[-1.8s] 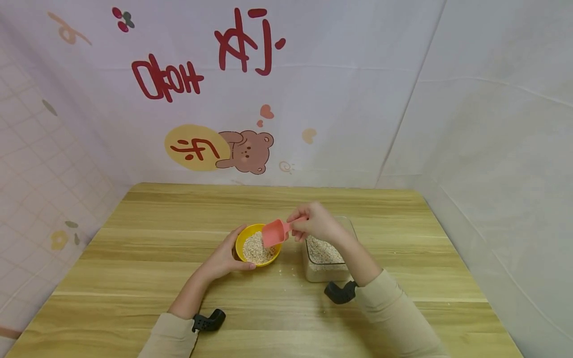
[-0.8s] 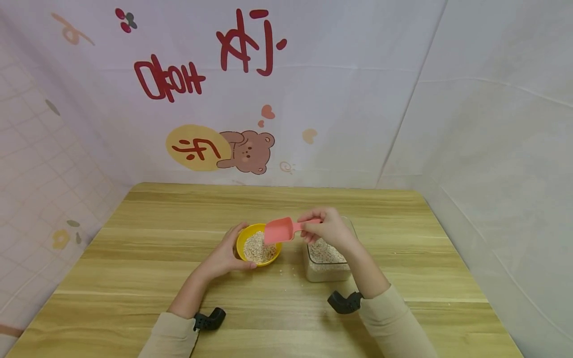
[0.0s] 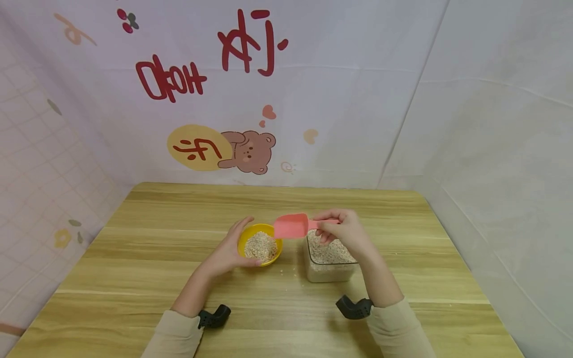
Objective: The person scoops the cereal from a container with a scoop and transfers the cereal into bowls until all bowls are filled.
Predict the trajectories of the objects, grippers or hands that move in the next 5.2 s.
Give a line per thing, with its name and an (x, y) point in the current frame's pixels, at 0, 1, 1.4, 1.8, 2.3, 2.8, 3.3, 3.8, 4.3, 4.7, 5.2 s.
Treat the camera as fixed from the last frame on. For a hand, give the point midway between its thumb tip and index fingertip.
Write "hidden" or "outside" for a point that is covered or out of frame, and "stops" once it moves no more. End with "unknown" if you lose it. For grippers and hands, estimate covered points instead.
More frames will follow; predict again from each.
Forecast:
pink plastic scoop: (295, 226) (324, 227) (331, 231) (340, 237) (346, 240) (348, 241) (342, 245) (338, 247) (334, 247) (331, 245) (328, 244)
left hand: (258, 240) (283, 236) (295, 241) (308, 245) unknown
right hand: (316, 224) (347, 227) (355, 230) (363, 237) (369, 238) (369, 239) (362, 242) (355, 244) (350, 246) (343, 246) (340, 243)

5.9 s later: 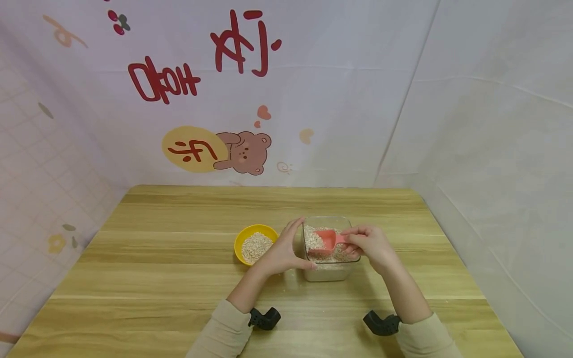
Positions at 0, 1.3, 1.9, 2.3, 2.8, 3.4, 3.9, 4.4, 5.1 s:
pink plastic scoop: (327, 240) (332, 235) (328, 232) (318, 229) (303, 229) (290, 231) (282, 232) (278, 233) (277, 230)
left hand: (312, 241) (309, 241) (297, 240) (286, 241) (269, 241) (253, 245) stops
right hand: (344, 238) (353, 236) (350, 232) (340, 230) (325, 227) (309, 228) (302, 229) (295, 228) (287, 224)

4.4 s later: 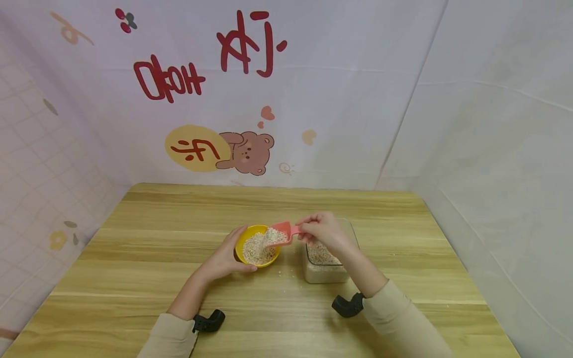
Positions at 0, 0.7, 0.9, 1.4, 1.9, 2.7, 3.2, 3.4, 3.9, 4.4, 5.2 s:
pink plastic scoop: (280, 234) (279, 230) (279, 230) (279, 230) (278, 231) (287, 229) (303, 227) (310, 227) (328, 231) (339, 233) (339, 235)
left hand: (252, 247) (253, 247) (253, 247) (253, 247) (252, 247) (256, 243) (266, 237) (272, 237) (287, 238) (303, 240) (314, 242)
right hand: (298, 229) (289, 224) (289, 224) (291, 223) (293, 225) (308, 224) (324, 226) (332, 226) (351, 231) (363, 233) (359, 234)

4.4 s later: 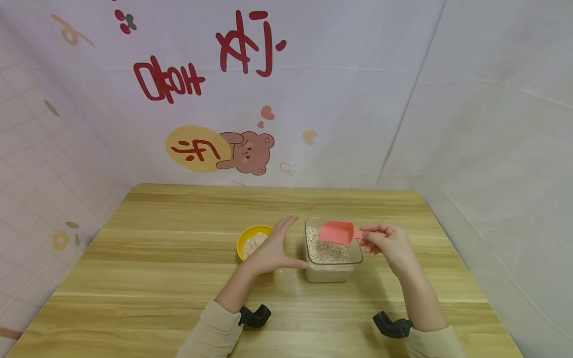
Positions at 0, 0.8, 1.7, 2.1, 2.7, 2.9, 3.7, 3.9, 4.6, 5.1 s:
pink plastic scoop: (339, 233) (340, 234) (329, 235) (324, 235) (324, 236) (325, 236) (329, 235) (330, 235) (334, 232) (328, 230)
right hand: (363, 232) (359, 233) (343, 234) (336, 233) (336, 233) (340, 232) (349, 233) (350, 233) (355, 232) (349, 230)

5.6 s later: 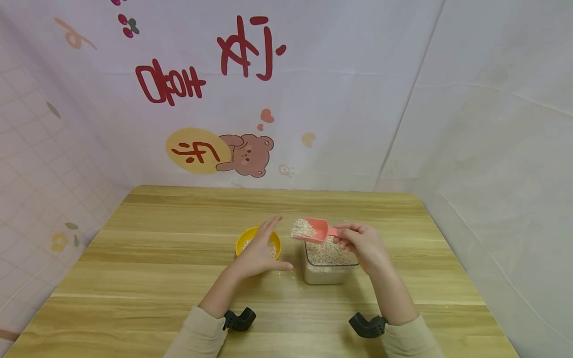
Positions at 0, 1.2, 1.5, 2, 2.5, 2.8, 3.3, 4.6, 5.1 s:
pink plastic scoop: (315, 231) (288, 229) (283, 231) (278, 233) (276, 231) (279, 229) (280, 224) (281, 232) (287, 231)
left hand: (289, 241) (254, 246) stops
right hand: (336, 231) (307, 227) (302, 227) (296, 229) (291, 226) (291, 224) (292, 219) (299, 226) (306, 227)

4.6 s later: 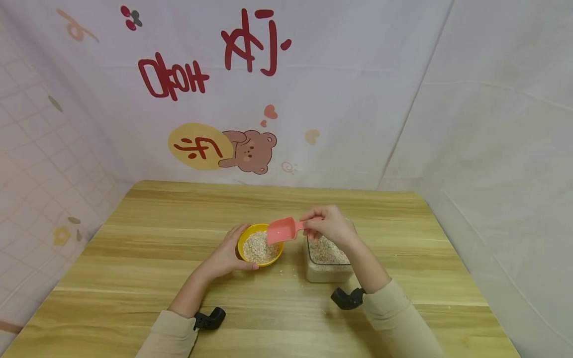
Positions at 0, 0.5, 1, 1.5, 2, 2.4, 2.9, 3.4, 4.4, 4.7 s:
pink plastic scoop: (284, 230) (290, 229) (301, 228) (318, 228) (334, 231) (341, 235) (345, 237) (347, 237) (340, 245) (336, 245)
left hand: (254, 246) (255, 243) (261, 242) (272, 242) (288, 242) (300, 241) (311, 242) (316, 241) unknown
right hand: (302, 224) (309, 225) (323, 226) (341, 226) (356, 230) (364, 234) (365, 236) (367, 236) (358, 242) (352, 244)

